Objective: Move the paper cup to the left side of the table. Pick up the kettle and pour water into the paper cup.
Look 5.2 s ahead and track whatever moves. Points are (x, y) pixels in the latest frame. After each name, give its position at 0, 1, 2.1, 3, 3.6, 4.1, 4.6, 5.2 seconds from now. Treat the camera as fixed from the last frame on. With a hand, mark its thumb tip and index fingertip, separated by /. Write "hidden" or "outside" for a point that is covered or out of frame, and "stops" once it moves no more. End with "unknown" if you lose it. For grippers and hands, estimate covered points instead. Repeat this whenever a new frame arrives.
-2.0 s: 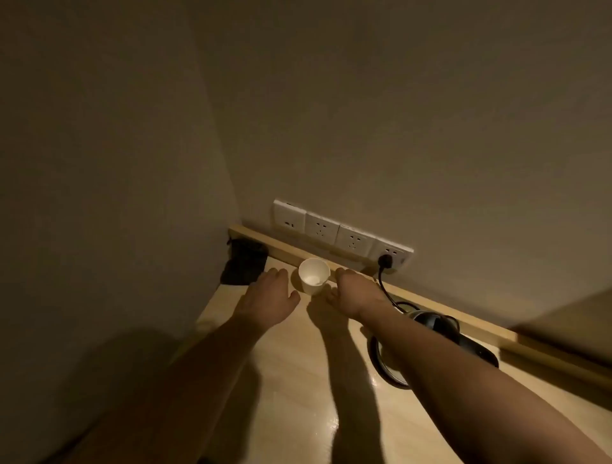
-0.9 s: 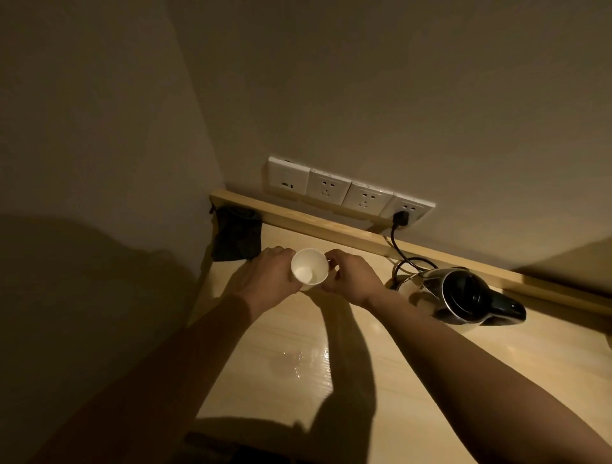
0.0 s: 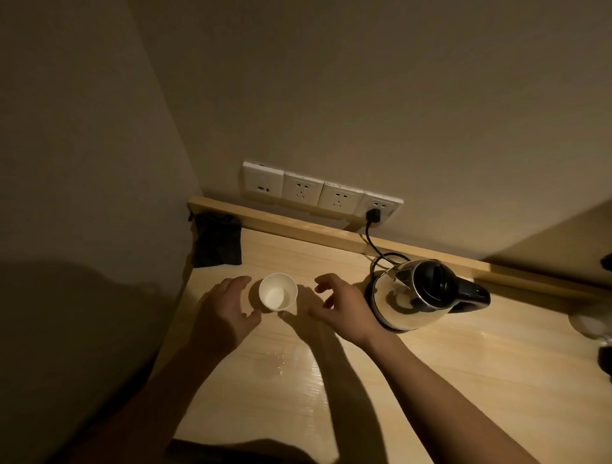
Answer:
steel electric kettle with black handle: (421, 293) (419, 293) (345, 309) stops
left hand: (257, 317)/(246, 280) (434, 319)/(417, 306) (354, 332)/(320, 298) (336, 326)/(319, 304) (333, 327)/(319, 309) (332, 328)/(320, 309) (332, 327)/(323, 311) (337, 325)/(321, 304)
right hand: (305, 307)/(314, 278) (453, 309)/(447, 269) (359, 314)/(356, 275) (331, 300)/(329, 270) (326, 302)/(325, 274) (322, 299)/(324, 271) (321, 297)/(324, 271) (329, 299)/(328, 270)

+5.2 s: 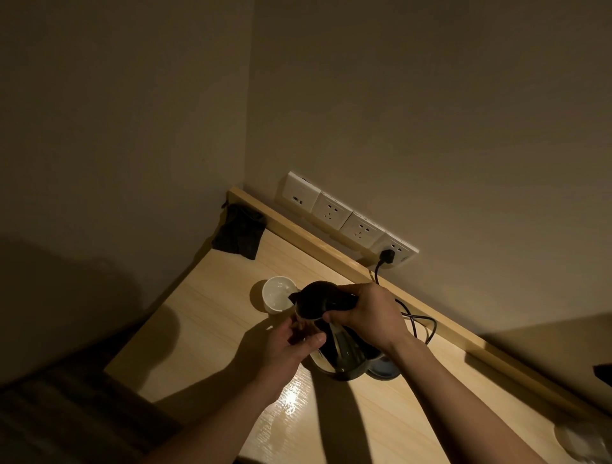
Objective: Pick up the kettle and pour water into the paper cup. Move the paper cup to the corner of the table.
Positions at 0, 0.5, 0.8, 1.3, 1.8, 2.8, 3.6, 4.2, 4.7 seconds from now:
white paper cup: (279, 295) (279, 295) (279, 295) (279, 295) (279, 295) (279, 295) (294, 263) (297, 247) (297, 248)
steel electric kettle with black handle: (332, 328) (353, 321) (392, 330) (410, 338) (403, 345) (413, 348) stops
left hand: (324, 339)/(315, 316) (356, 349)/(347, 308) (401, 358)/(393, 323) (418, 365)/(410, 343) (407, 368)/(399, 349) (273, 316)/(261, 272) (287, 283)/(288, 253) (285, 263)/(289, 237) (244, 246)/(239, 233)
right hand: (325, 312)/(331, 287) (370, 340)/(384, 305) (412, 353)/(430, 322) (434, 363)/(452, 334) (434, 374)/(445, 340) (286, 323)/(307, 283) (288, 279)/(306, 260) (294, 263)/(311, 247) (252, 393)/(295, 358)

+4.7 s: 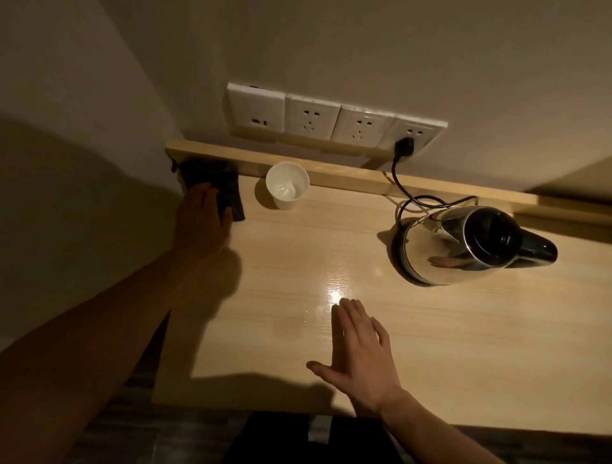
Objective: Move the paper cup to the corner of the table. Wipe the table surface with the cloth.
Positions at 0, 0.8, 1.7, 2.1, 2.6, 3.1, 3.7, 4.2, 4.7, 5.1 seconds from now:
dark gray cloth: (212, 188) (212, 215) (205, 362) (208, 374) (251, 323) (283, 255) (281, 251) (281, 274) (277, 346) (278, 386)
left hand: (225, 211)/(211, 198) (239, 236)/(227, 205) (248, 396)/(228, 343) (242, 408)/(232, 366) (247, 314)/(264, 291) (303, 296)/(288, 240) (238, 270)/(227, 235) (237, 272)/(228, 236) (236, 284)/(230, 248) (248, 317)/(245, 283)
right hand: (312, 362)/(339, 305) (306, 364)/(339, 308) (305, 369)/(340, 311) (305, 368)/(339, 310) (304, 367)/(338, 310) (305, 365)/(337, 310) (245, 255)/(262, 220) (244, 282)/(257, 243) (238, 364)/(250, 316) (263, 404)/(259, 371)

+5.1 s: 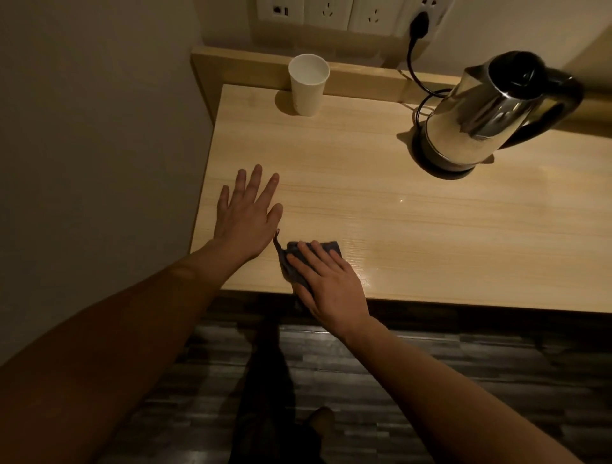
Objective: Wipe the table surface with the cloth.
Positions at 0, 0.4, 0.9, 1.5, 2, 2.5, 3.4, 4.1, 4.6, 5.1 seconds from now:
dark gray cloth: (311, 268) (368, 231) (359, 121) (365, 187) (364, 267) (434, 194) (399, 201) (436, 302) (475, 202) (462, 238)
left hand: (277, 203)/(272, 174) (301, 203)/(288, 175) (302, 200)/(289, 176) (301, 199)/(289, 169) (302, 204)/(293, 176) (352, 228)/(343, 199) (351, 225)/(345, 193) (379, 229)/(372, 194) (392, 238)/(384, 206) (397, 232)/(385, 199)
right hand: (297, 282)/(291, 254) (376, 207)/(355, 205) (333, 122)/(338, 102) (338, 194)/(341, 165) (348, 274)/(343, 251) (434, 167)/(417, 174) (378, 208)/(373, 181) (431, 290)/(415, 285) (453, 201)/(451, 182) (442, 248)/(438, 221)

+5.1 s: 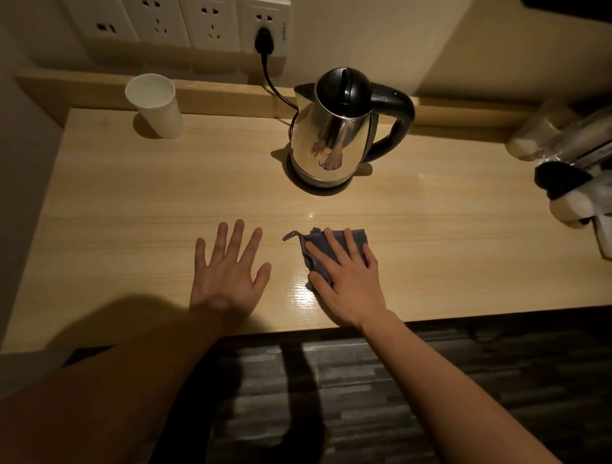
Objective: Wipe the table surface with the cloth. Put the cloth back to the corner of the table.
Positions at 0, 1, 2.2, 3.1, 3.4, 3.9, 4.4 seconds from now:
dark gray cloth: (334, 258) (384, 191) (372, 290) (67, 206) (67, 163) (96, 136) (96, 135)
left hand: (265, 260)/(253, 224) (267, 264)/(255, 226) (267, 262)/(255, 227) (14, 156)/(36, 158) (29, 124)/(38, 132) (74, 106)/(80, 113) (82, 138)/(76, 123)
right hand: (313, 271)/(311, 241) (380, 191)/(376, 176) (359, 305)/(350, 275) (102, 160)/(88, 177) (89, 138)/(103, 151) (111, 121)/(120, 115) (101, 150)/(119, 117)

